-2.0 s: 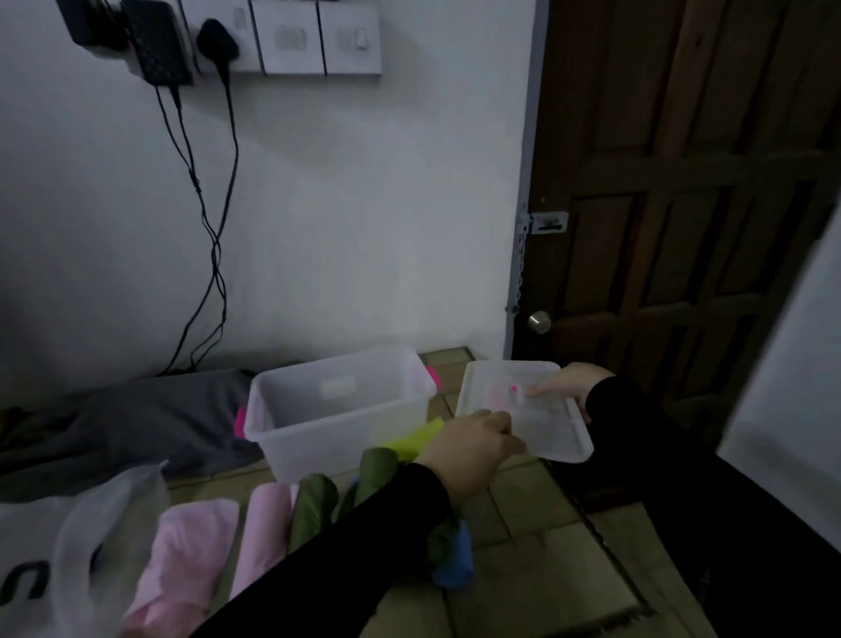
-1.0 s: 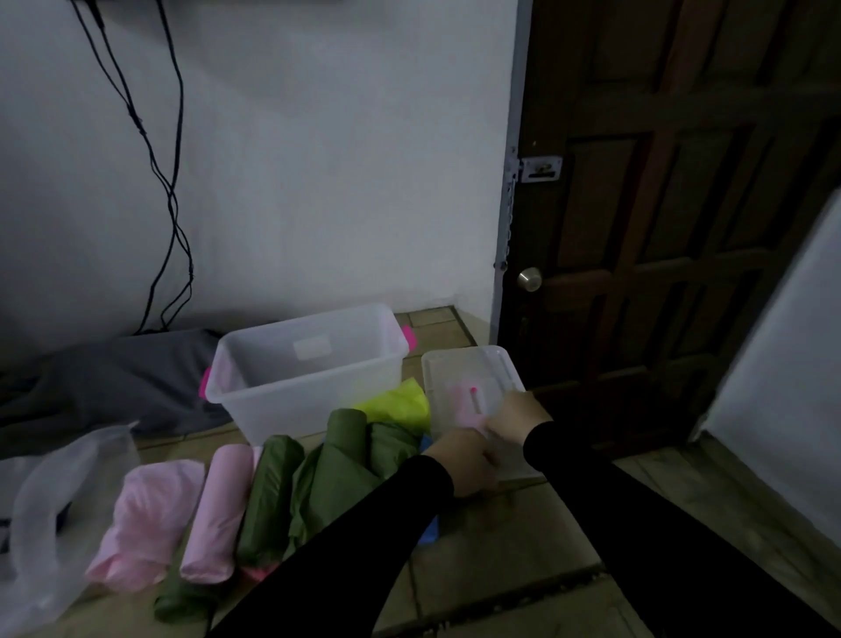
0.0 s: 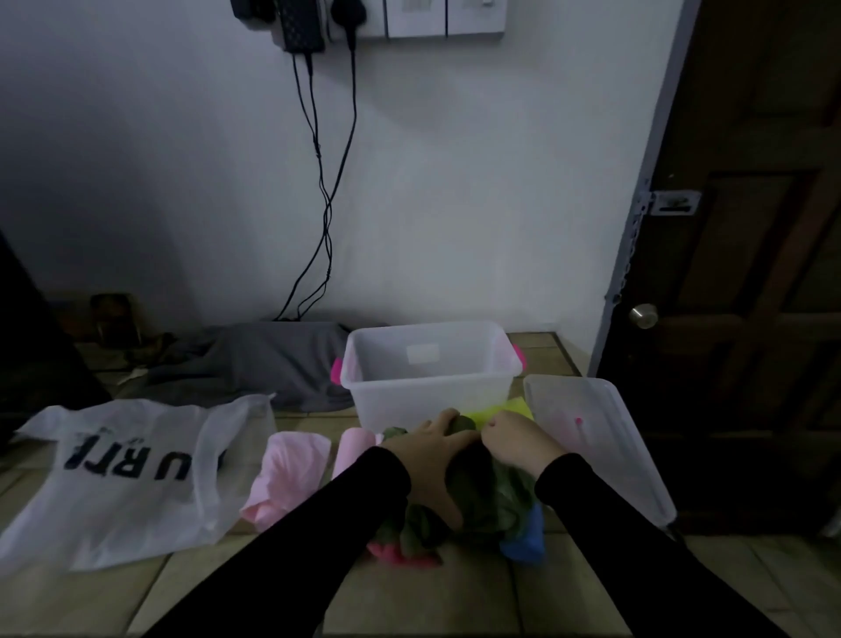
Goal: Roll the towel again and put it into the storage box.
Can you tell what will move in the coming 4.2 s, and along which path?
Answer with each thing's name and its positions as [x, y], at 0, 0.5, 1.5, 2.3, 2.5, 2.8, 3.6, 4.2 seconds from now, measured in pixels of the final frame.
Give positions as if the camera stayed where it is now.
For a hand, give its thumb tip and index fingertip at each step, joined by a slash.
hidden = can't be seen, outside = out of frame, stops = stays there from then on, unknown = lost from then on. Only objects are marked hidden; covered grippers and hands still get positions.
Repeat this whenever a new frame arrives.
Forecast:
dark green rolled towel: [468, 467] [455, 412] [477, 360] [457, 352] [452, 351] [492, 328] [465, 363] [475, 355]
left hand: [461, 522]/[481, 429] [472, 449]/[468, 359] [484, 411]/[481, 295] [431, 401]/[449, 314] [435, 401]/[447, 314] [469, 381]/[464, 302] [478, 401]/[482, 290] [499, 395]/[482, 298]
right hand: [491, 431]/[490, 441] [458, 356]/[442, 394] [473, 308]/[464, 334] [489, 338]/[502, 349] [508, 366]/[510, 350] [435, 317]/[432, 296] [440, 320]/[430, 347] [463, 318]/[451, 345]

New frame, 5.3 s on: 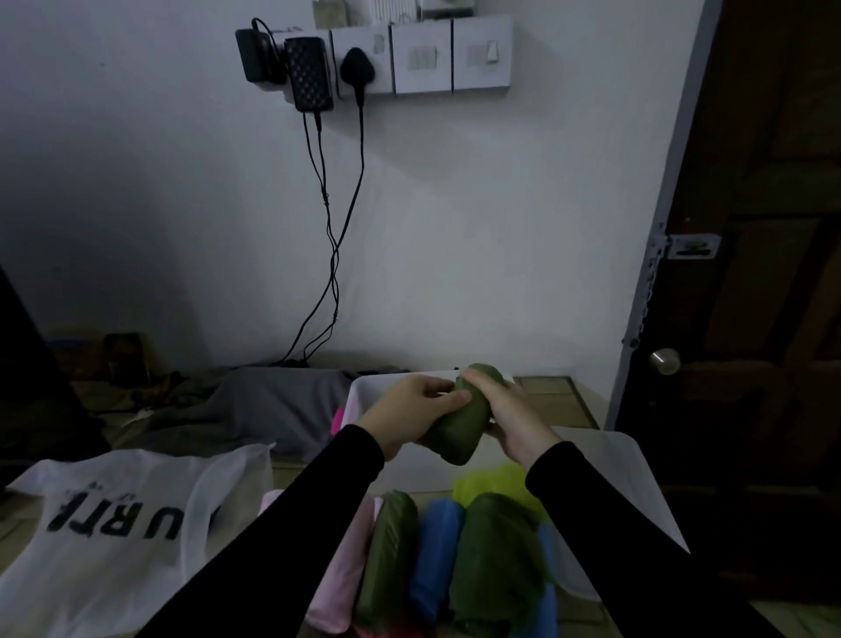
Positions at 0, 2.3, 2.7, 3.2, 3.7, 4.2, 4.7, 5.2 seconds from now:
dark green rolled towel: [464, 416] hidden [374, 424] stops
blue rolled towel: [436, 555] [436, 555] [436, 555] [444, 559] [436, 458] [441, 403] [418, 370] [445, 355]
left hand: [471, 393]/[467, 394] [410, 403]/[405, 408] [464, 550]/[478, 467] [437, 619]/[457, 507] [450, 506]/[450, 382] [444, 423]/[441, 340] [419, 396]/[421, 313] [476, 383]/[432, 302]
right hand: [459, 367]/[461, 376] [483, 400]/[503, 374] [482, 481]/[492, 487] [461, 522]/[464, 477] [445, 405]/[425, 431] [456, 414]/[440, 417] [471, 415]/[489, 426] [431, 364]/[407, 359]

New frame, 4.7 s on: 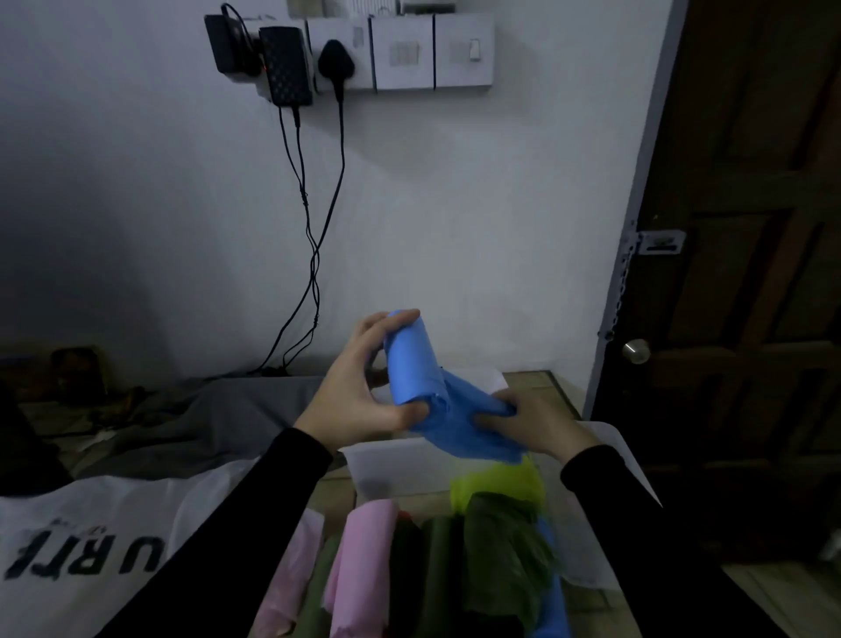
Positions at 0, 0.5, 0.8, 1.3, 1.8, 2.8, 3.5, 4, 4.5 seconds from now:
blue rolled towel: [420, 375] [453, 360] [448, 381] [448, 404] [446, 372] [444, 385] [431, 393] [443, 404] [414, 391]
left hand: [430, 404]/[423, 317] [486, 387]/[436, 306] [480, 418]/[428, 335] [458, 437]/[447, 411] [475, 415]/[410, 315] [470, 424]/[427, 332] [460, 444]/[432, 353] [437, 430]/[431, 384] [426, 384]/[403, 389]
right hand: [470, 417]/[490, 426] [440, 370]/[410, 365] [498, 348]/[467, 353] [423, 378]/[432, 399] [448, 365]/[432, 364] [461, 337]/[440, 356] [410, 392]/[410, 385] [414, 411]/[419, 403] [485, 386]/[488, 392]

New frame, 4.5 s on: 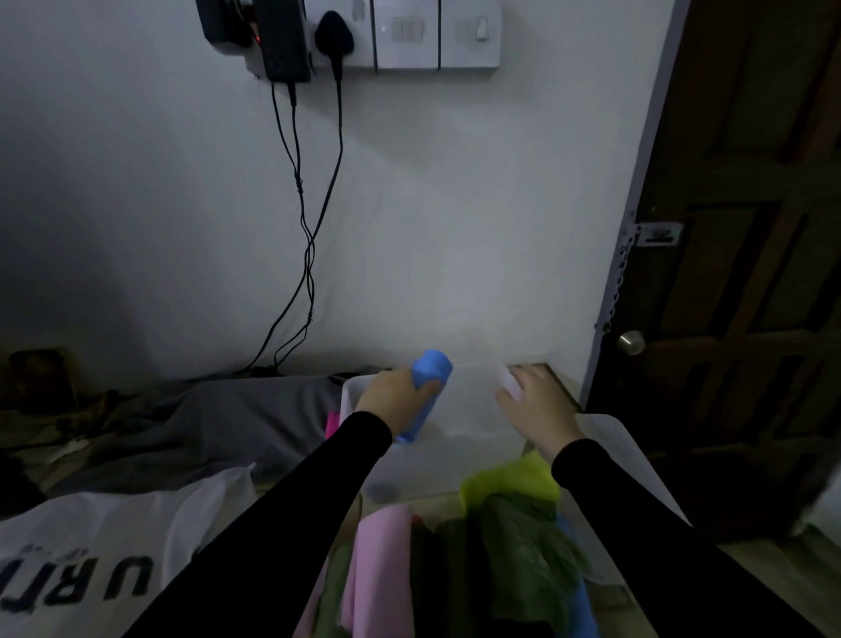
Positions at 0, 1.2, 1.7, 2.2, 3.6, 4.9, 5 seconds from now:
blue rolled towel: [424, 389] [423, 430] [422, 429] [422, 429] hidden hidden hidden
yellow-green rolled towel: [509, 481] [509, 481] [544, 462] [556, 469] [583, 399] [520, 386] [511, 396]
left hand: [436, 381]/[410, 388] [416, 427]/[408, 422] unknown
right hand: [497, 382]/[499, 388] [512, 396]/[517, 377] [551, 475]/[548, 469] [556, 492]/[554, 501] [549, 364]/[556, 355] [523, 370]/[500, 382] [529, 341]/[485, 373]

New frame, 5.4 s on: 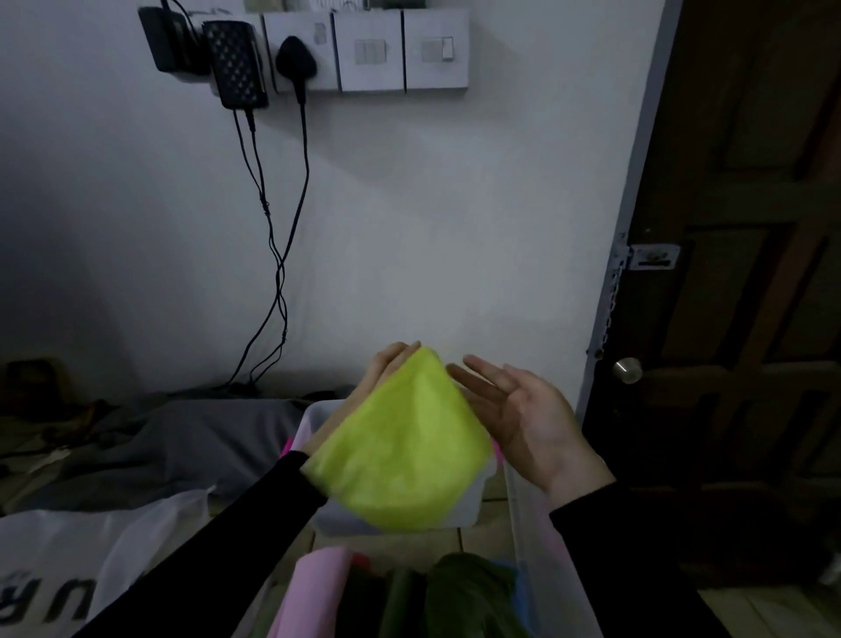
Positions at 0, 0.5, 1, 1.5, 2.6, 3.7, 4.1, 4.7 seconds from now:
yellow-green rolled towel: [407, 441] [469, 468] [452, 455] [456, 424] [429, 393] [440, 386] [436, 408] [442, 421]
left hand: [431, 419]/[421, 345] [469, 468]/[440, 362] [418, 459]/[431, 340] [481, 485]/[460, 342] [458, 438]/[413, 349] [468, 431]/[411, 339] [461, 466]/[421, 385] [441, 436]/[434, 400]
right hand: [491, 366]/[460, 367] [432, 391]/[430, 410] [428, 409]/[454, 411] [477, 356]/[443, 389] [458, 359]/[414, 375] [442, 382]/[413, 377] [422, 415]/[414, 423] [436, 404]/[431, 399]

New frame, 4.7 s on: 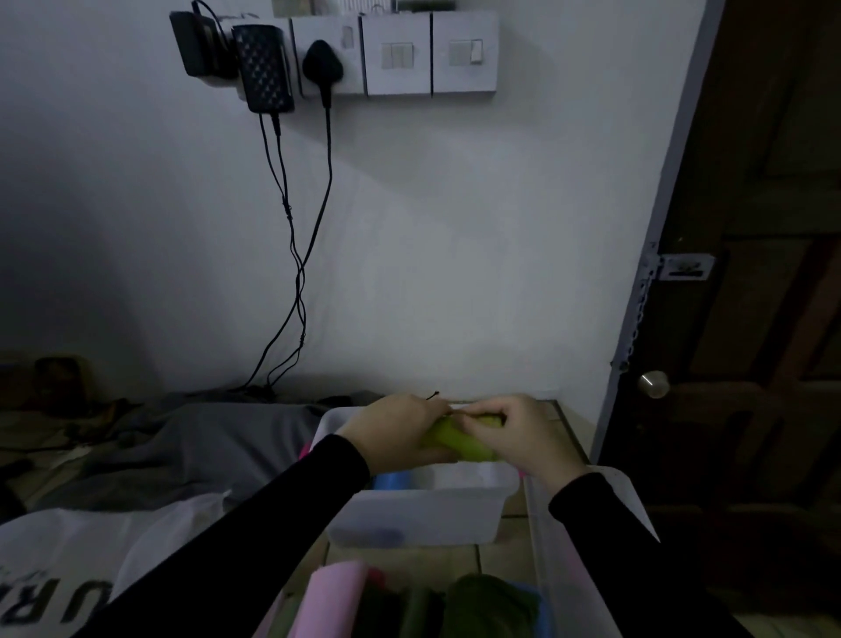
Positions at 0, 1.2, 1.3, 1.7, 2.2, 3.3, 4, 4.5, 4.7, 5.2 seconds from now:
yellow-green rolled towel: [463, 435] [424, 471] stops
dark green rolled towel: [490, 608] [490, 608] [490, 608] [490, 608] outside [516, 490] [427, 418] [407, 409] [412, 407] [400, 385]
left hand: [463, 452]/[455, 413] [434, 476]/[418, 458] [435, 476]/[418, 459] [467, 454]/[453, 456] outside/[490, 587] [496, 515]/[449, 366] [406, 477]/[403, 339] [371, 471]/[394, 364] [395, 468]/[411, 358] [425, 452]/[427, 337]
right hand: [457, 418]/[452, 412] [493, 454]/[500, 421] [494, 457]/[502, 421] [508, 453]/[502, 435] [472, 632]/[489, 631] [494, 437]/[453, 430] [485, 376]/[472, 388] [482, 376]/[478, 389] [477, 388]/[480, 402] [408, 364]/[404, 342]

